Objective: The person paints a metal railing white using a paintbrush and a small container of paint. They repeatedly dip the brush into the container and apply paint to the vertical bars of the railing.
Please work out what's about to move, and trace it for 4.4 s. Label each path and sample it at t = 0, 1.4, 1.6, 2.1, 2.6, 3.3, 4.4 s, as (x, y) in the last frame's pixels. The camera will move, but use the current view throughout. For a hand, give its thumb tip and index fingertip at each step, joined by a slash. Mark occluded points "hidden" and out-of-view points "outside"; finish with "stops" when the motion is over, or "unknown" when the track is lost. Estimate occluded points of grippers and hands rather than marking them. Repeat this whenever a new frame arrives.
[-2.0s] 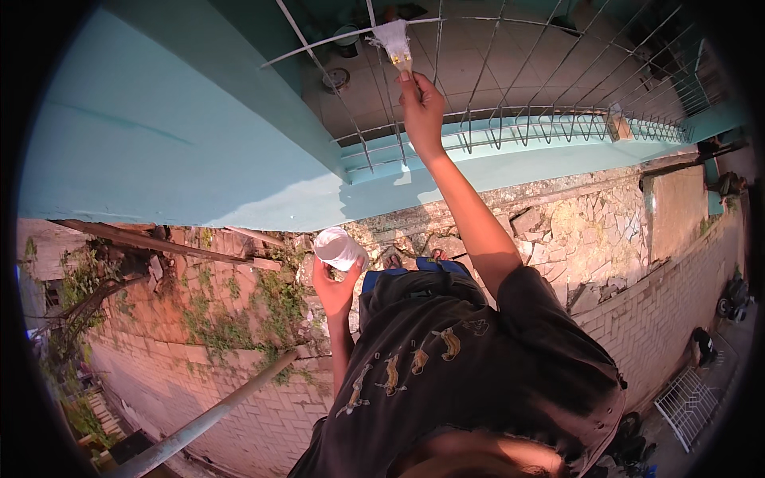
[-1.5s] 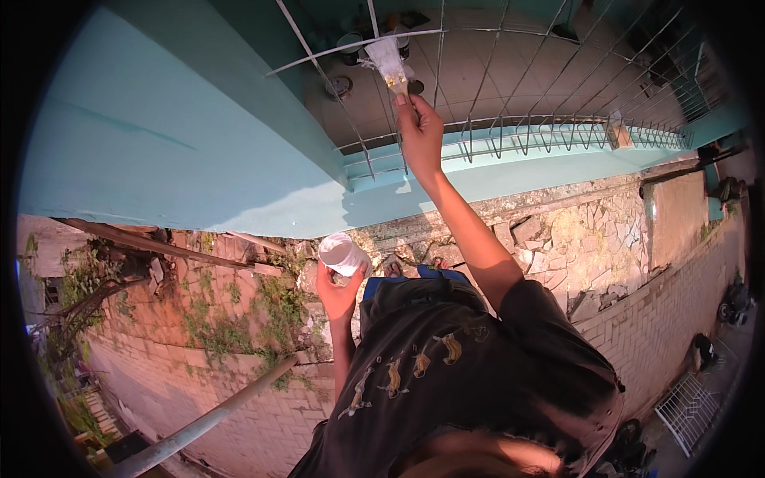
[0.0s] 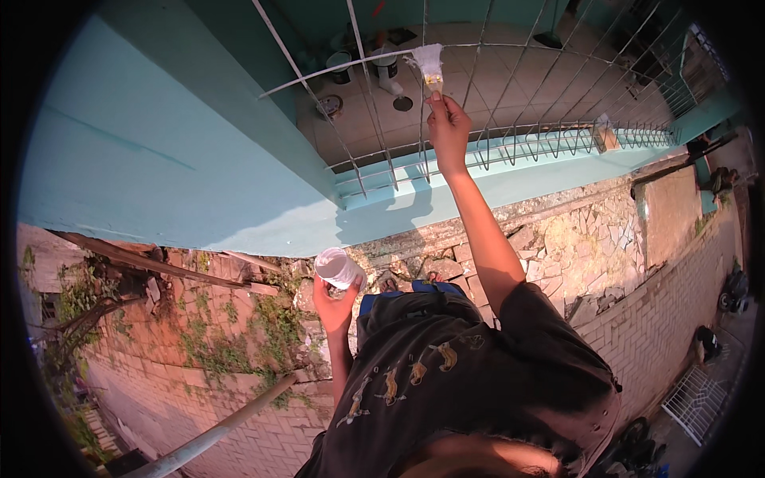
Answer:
paintbrush with red-tipped wooden handle: (435, 86) outside outside (418, 148) (454, 211) (413, 244) (381, 257)
small plastic cup of white paint: (338, 269) (335, 263) (333, 264) (330, 258) (360, 248) (376, 253) (380, 277)
left hand: (358, 280)/(334, 261) (355, 274)/(333, 261) (354, 274)/(332, 260) (352, 267)/(330, 250) (366, 267)/(343, 237) (376, 269)/(359, 237) (391, 284)/(370, 250)
right hand: (437, 97)/(425, 106) outside outside (453, 156)/(442, 150) (507, 210)/(479, 194) (423, 255)/(418, 235) (379, 265)/(384, 260)

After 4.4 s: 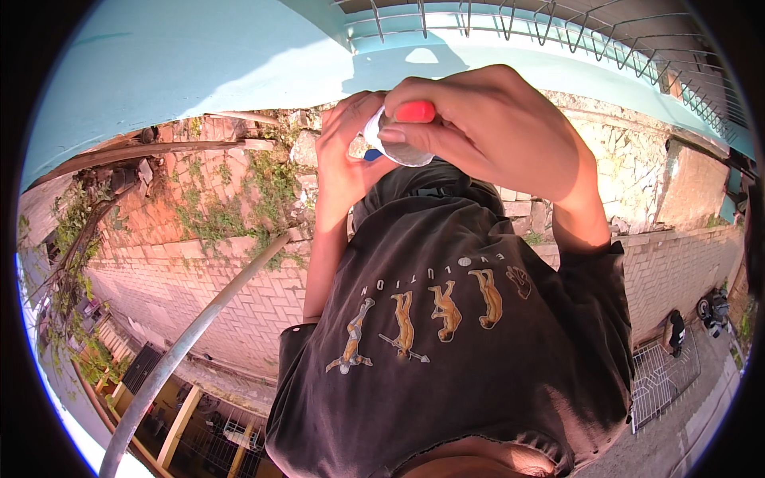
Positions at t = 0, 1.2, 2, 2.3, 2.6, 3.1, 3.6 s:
paintbrush with red-tipped wooden handle: (406, 116) (488, 81) (500, 56) (507, 54) (510, 51) (516, 60) (516, 63)
small plastic cup of white paint: (394, 141) (390, 100) (392, 78) stops
left hand: (408, 152)/(384, 102) (400, 130)/(375, 84) (407, 105)/(374, 65) (411, 103)/(377, 60) (414, 101)/(379, 54) (414, 105)/(378, 55) (411, 103)/(372, 54)
right hand: (402, 130)/(410, 121) (513, 91)/(504, 63) (534, 69)/(516, 49) (539, 67)/(519, 49) (541, 59)/(521, 41) (577, 77)/(553, 46) (582, 80)/(558, 51)

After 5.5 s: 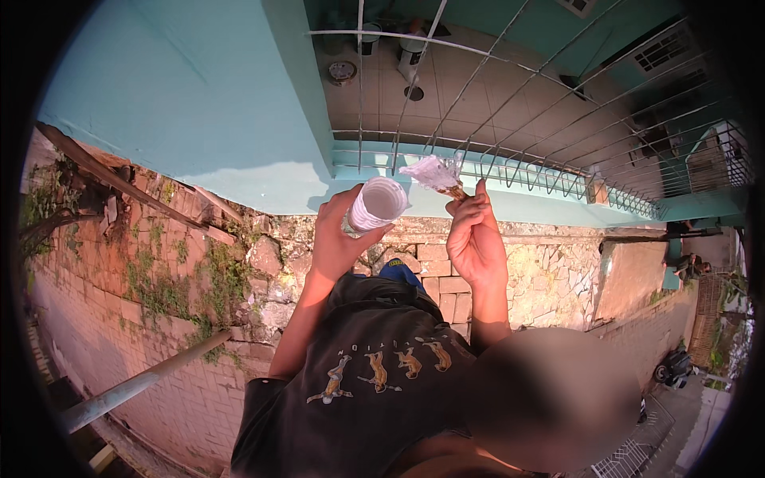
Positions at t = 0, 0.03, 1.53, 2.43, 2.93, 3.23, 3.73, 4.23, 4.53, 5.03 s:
paintbrush with red-tipped wooden handle: (453, 190) (457, 189) outside outside (591, 23) (580, 16) (566, 4) (539, 38) (517, 37) (535, 45)
small plastic cup of white paint: (377, 204) (377, 206) (349, 227) (345, 228) (342, 229) (344, 228) (343, 226) (338, 232) stops
left hand: (384, 231)/(366, 190) (384, 230)/(367, 190) (360, 247)/(342, 219) (358, 248)/(340, 222) (357, 248)/(337, 221) (359, 247)/(341, 222) (358, 246)/(341, 220) (353, 248)/(339, 226) stops
right hand: (488, 185)/(484, 195) (488, 184)/(485, 191) (669, 28)/(647, 8) (647, 35)/(628, 15) (620, 58)/(607, 41) (611, 52)/(595, 34) (546, 22)/(569, 13) (509, 52)/(541, 45) (495, 59)/(517, 48) (516, 63)/(537, 52)

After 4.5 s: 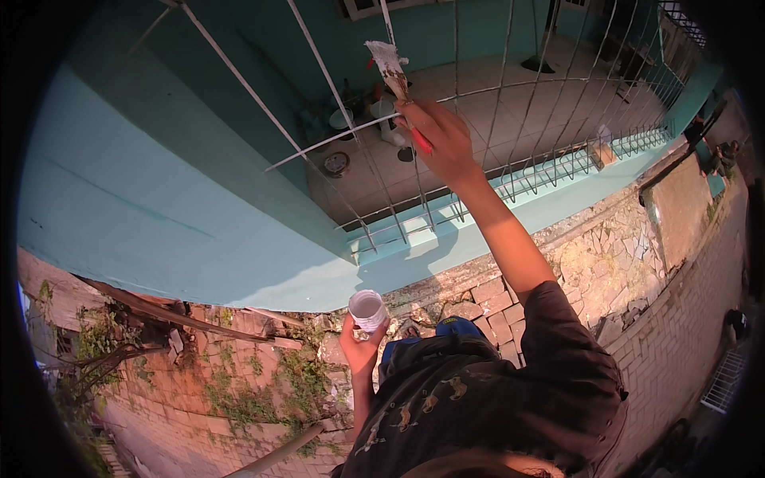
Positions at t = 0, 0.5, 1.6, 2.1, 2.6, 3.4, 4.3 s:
paintbrush with red-tipped wooden handle: (399, 88) (412, 87) (410, 107) (408, 104) (405, 108) (394, 115) (409, 108)
right hand: (400, 117)/(400, 101) (409, 113)/(416, 92) (410, 133)/(415, 115) (407, 133)/(411, 115) (410, 134)/(410, 118) (406, 138)/(396, 128) (411, 141)/(410, 126)

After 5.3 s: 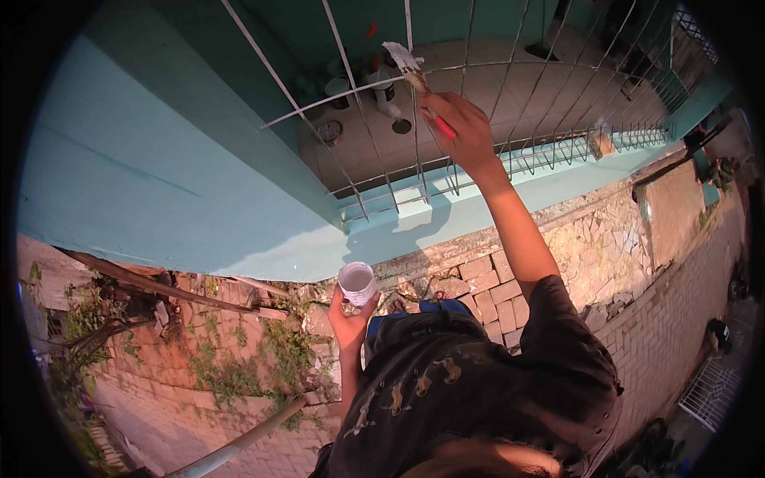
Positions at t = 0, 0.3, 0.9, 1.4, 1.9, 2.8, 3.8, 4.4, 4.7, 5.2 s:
paintbrush with red-tipped wooden handle: (420, 84) (443, 45) (445, 44) (448, 63) (454, 80) (414, 97) (440, 86) (453, 92) (461, 90) (485, 98)
right hand: (426, 108)/(422, 90) (433, 75)/(441, 54) (458, 60)/(455, 44) (467, 74)/(462, 65) (474, 94)/(468, 85) (413, 128)/(416, 112) (442, 108)/(442, 96) (473, 105)/(464, 97) (492, 101)/(477, 94) (514, 106)/(498, 100)

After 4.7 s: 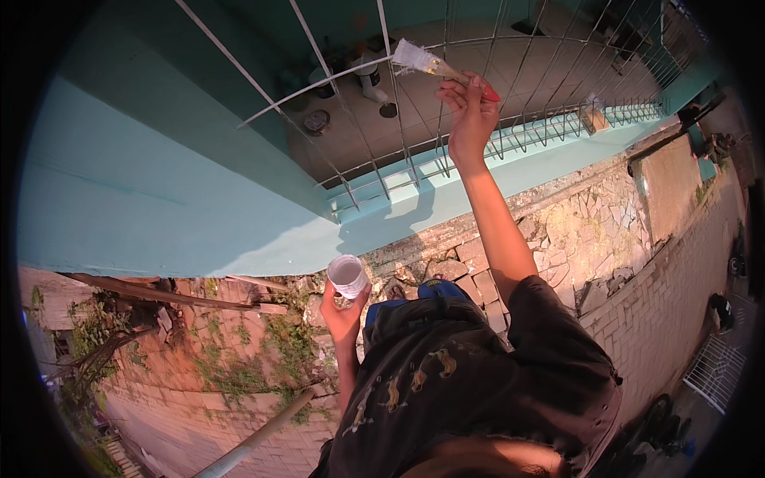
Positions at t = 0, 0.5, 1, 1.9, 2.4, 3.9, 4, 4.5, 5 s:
paintbrush with red-tipped wooden handle: (445, 71) (471, 77) (483, 83) (465, 72) (455, 64) (471, 80) (442, 78) (416, 97) (446, 74)
right hand: (478, 79)/(462, 74) (501, 85)/(484, 79) (508, 88)/(493, 82) (499, 69)/(489, 79) (489, 60)/(476, 71) (472, 97)/(476, 90) (443, 99)/(447, 89) (421, 122)/(423, 110) (475, 88)/(467, 83)

